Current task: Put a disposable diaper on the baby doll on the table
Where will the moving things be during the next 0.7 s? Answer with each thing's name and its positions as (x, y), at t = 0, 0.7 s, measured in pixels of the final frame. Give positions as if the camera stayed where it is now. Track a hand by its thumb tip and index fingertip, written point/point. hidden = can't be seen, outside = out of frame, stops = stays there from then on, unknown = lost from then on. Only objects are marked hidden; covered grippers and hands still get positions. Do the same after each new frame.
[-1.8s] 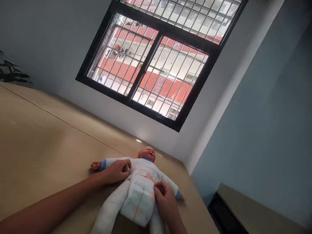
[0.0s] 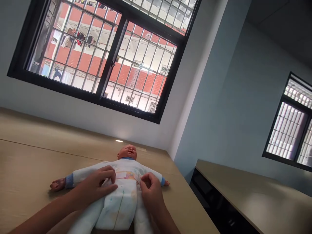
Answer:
left hand: (117, 183)/(114, 185) (126, 175)/(117, 184)
right hand: (140, 182)/(140, 181) (134, 177)/(135, 182)

